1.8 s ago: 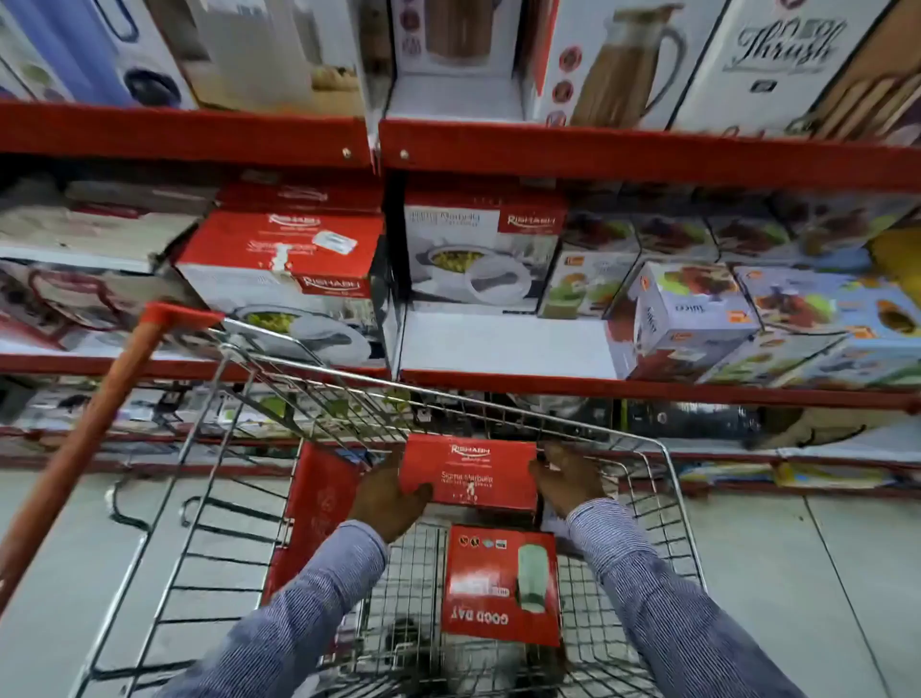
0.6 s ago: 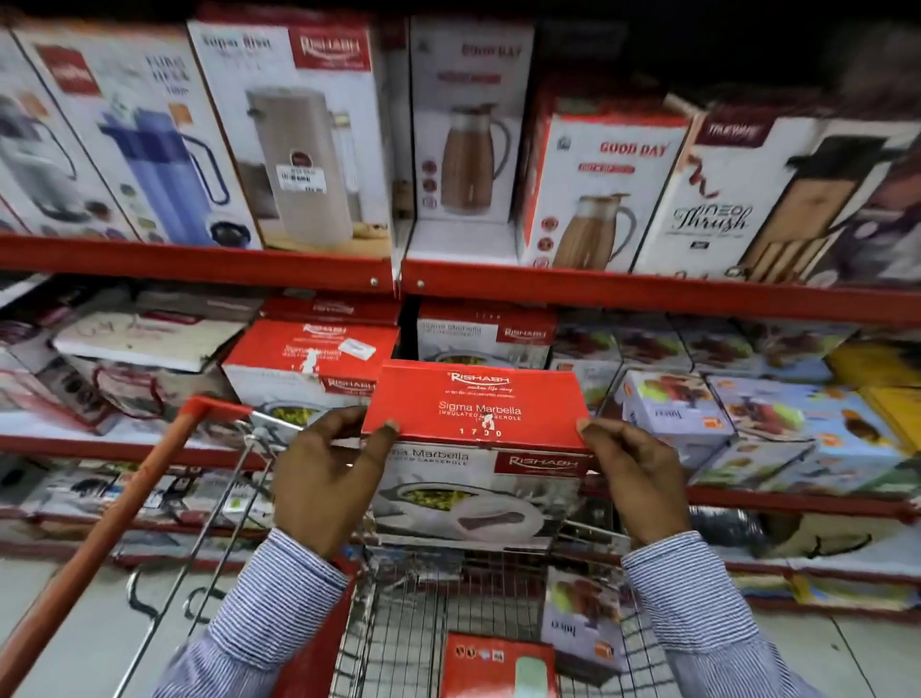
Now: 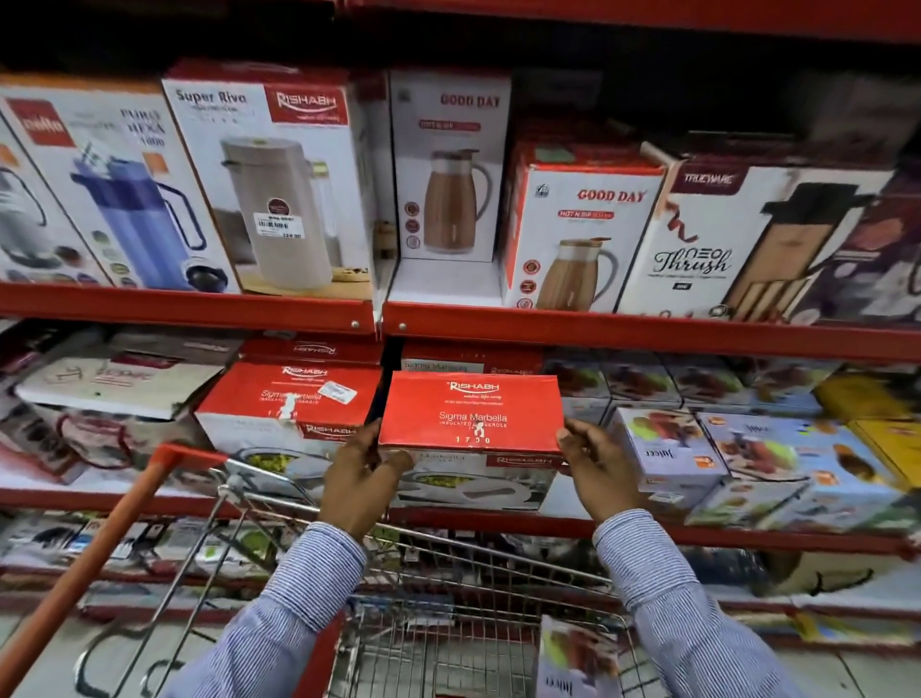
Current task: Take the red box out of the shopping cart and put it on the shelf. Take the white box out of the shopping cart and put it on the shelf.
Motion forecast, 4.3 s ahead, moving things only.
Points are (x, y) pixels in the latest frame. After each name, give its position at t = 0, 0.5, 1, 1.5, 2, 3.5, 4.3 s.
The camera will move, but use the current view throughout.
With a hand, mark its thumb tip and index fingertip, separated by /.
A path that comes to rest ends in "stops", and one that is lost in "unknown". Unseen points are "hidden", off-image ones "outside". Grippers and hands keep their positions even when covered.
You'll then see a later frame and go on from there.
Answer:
white juicer box: (578, 662) (578, 662) (578, 662) (582, 671) (613, 634) (595, 460) (582, 450)
left hand: (411, 454)/(394, 419) (438, 455)/(392, 417) (495, 597)/(476, 558) (585, 676)/(562, 673) (592, 632)/(590, 645) (578, 511)/(565, 443) (568, 500)/(573, 454)
right hand: (560, 429)/(559, 418) (554, 428)/(552, 413) (610, 563)/(606, 546) (611, 678)/(604, 689) (659, 621)/(648, 621) (652, 467)/(645, 445) (628, 489)/(628, 446)

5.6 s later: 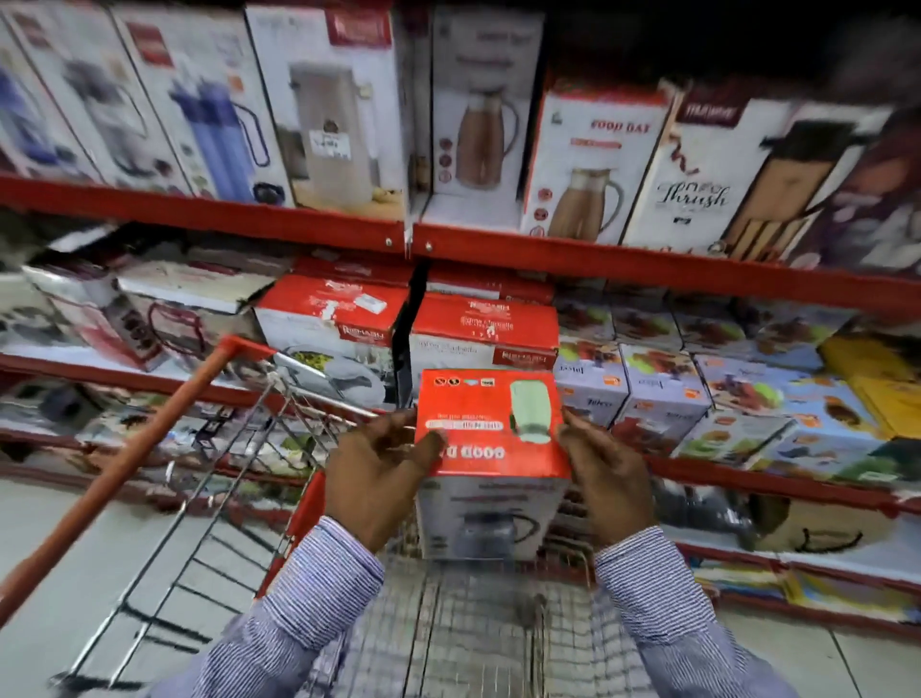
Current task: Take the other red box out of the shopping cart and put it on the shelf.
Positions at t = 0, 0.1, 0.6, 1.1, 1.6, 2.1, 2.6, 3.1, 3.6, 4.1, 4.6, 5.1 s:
red Rishabh casserole box: (484, 338) (484, 338) (484, 338) (484, 338) (484, 338) (484, 338) (484, 338) (484, 338) (479, 341) (474, 333) (515, 315) (515, 315)
red and white Good Day flask box: (489, 458) (486, 414) (452, 150) (457, 61) (468, 110) (471, 127) (470, 130) stops
left hand: (443, 438)/(428, 421) (435, 392)/(424, 371) (375, 79)/(372, 51) (390, 43)/outside (418, 34)/(417, 19) (443, 98)/(404, 48) (443, 107)/(398, 46) (424, 266)/(419, 255) (439, 346)/(410, 329) (435, 352)/(411, 333) (562, 412)/(554, 399) (570, 422)/(565, 405)
right hand: (556, 428)/(554, 408) (556, 381)/(565, 351) (565, 101)/(576, 60) (542, 32)/outside (511, 69)/(541, 17) (531, 60)/(546, 19) (538, 58)/(548, 22) (570, 236)/(573, 217) (553, 367)/(542, 350) (548, 372)/(537, 353) (592, 395)/(596, 345) (582, 395)/(590, 348)

